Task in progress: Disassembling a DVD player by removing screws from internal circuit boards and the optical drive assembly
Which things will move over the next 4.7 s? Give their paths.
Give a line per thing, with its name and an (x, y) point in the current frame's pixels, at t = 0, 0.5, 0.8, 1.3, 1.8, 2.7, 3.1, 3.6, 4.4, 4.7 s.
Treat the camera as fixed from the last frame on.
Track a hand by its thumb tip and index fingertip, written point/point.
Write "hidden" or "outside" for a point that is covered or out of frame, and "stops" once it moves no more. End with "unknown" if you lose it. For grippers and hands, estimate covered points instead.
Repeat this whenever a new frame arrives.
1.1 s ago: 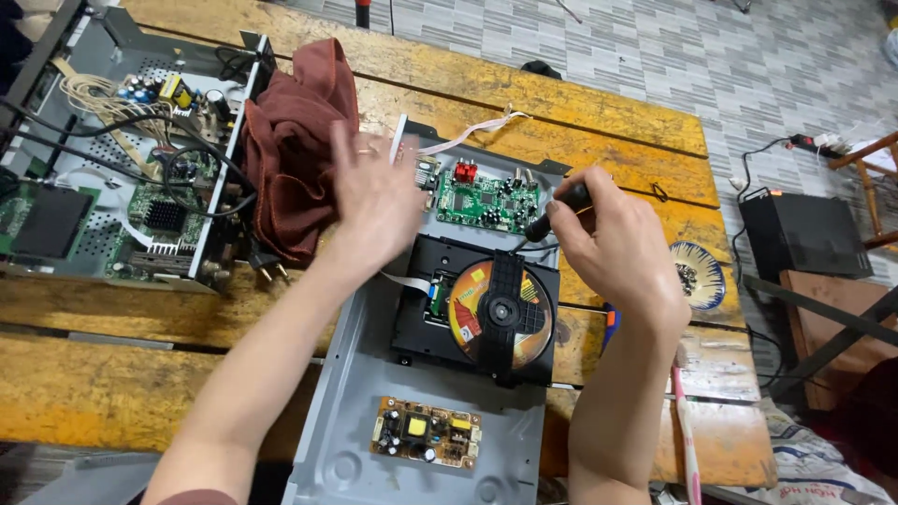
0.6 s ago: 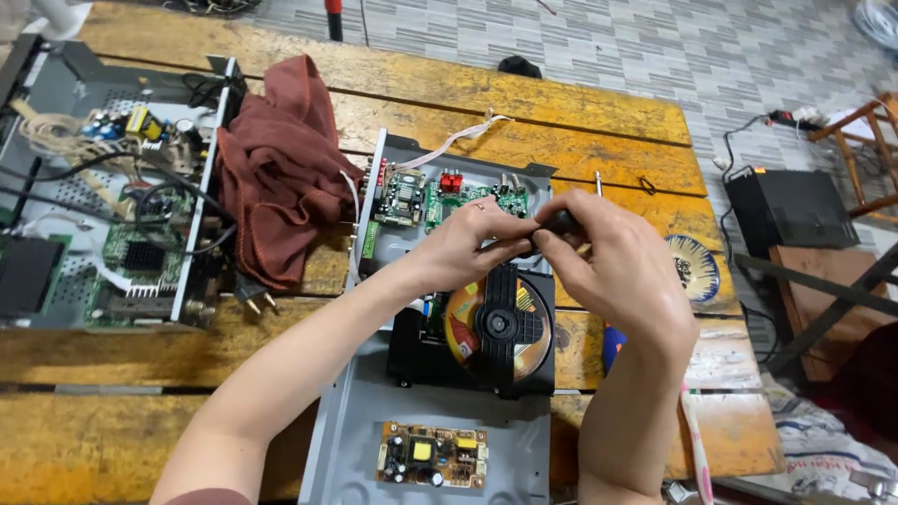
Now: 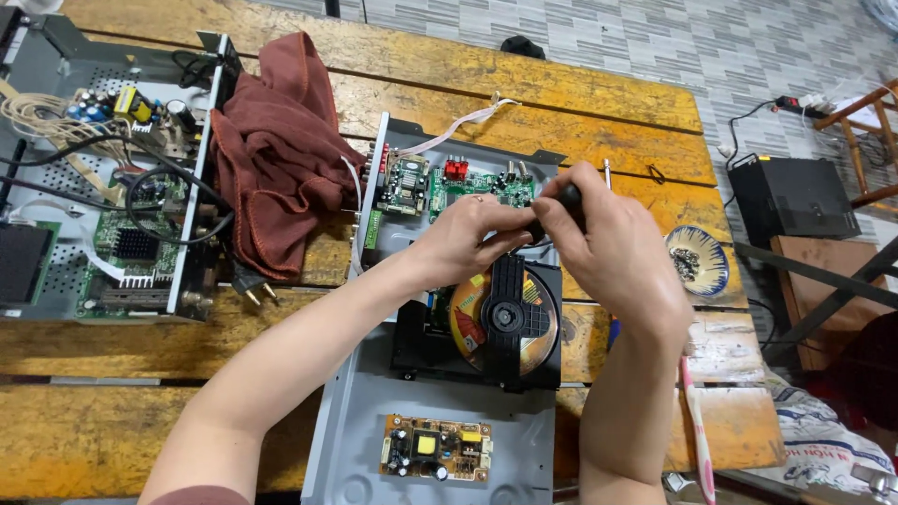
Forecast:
left hand: (528, 234)/(550, 218) (538, 240)/(553, 222) (538, 243)/(544, 218) (534, 250)/(549, 224) (535, 250)/(548, 236) (537, 260)/(555, 231) (529, 253)/(554, 226) (534, 252)/(551, 219) (527, 246)/(554, 208) (527, 244)/(557, 218)
right hand: (543, 203)/(548, 196) (559, 230)/(557, 211) (549, 210)/(582, 195) (569, 234)/(560, 211) (562, 234)/(542, 202) (549, 231)/(569, 197) (566, 224)/(571, 184) (552, 209)/(575, 196) (589, 217)/(574, 198) (567, 222)/(562, 199)

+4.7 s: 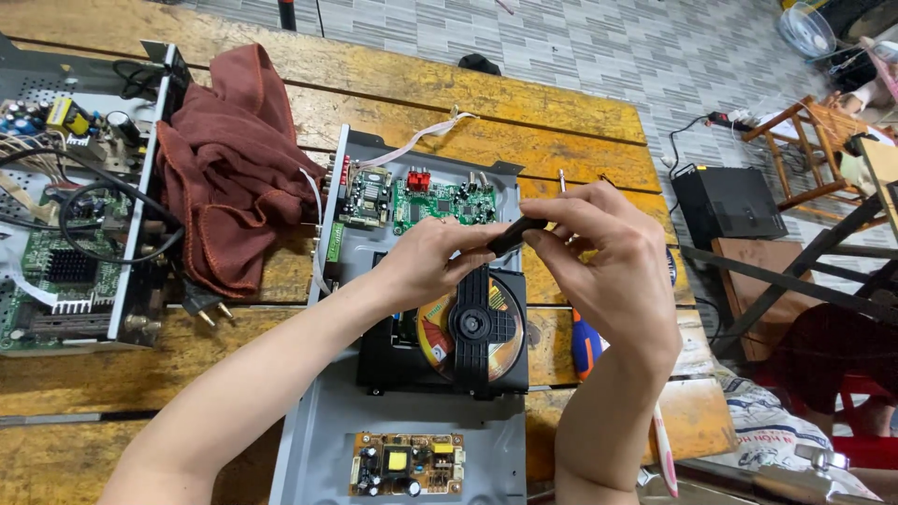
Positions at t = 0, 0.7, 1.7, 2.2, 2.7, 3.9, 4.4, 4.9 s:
black-handled screwdriver: (505, 241) (500, 241) (506, 236) (512, 240) (505, 241) (518, 233) (525, 232) (523, 250)
left hand: (490, 254)/(518, 227) (498, 254)/(514, 235) (498, 246)/(511, 227) (501, 248)/(514, 229) (497, 245)/(513, 225) (506, 240)/(513, 227) (399, 152)/(404, 125) (315, 219)/(300, 204)
right hand: (527, 230)/(522, 208) (522, 231)/(508, 233) (527, 229)/(523, 199) (534, 226)/(518, 203) (534, 234)/(488, 237) (535, 233)/(534, 195) (537, 227)/(538, 194) (526, 234)/(549, 210)

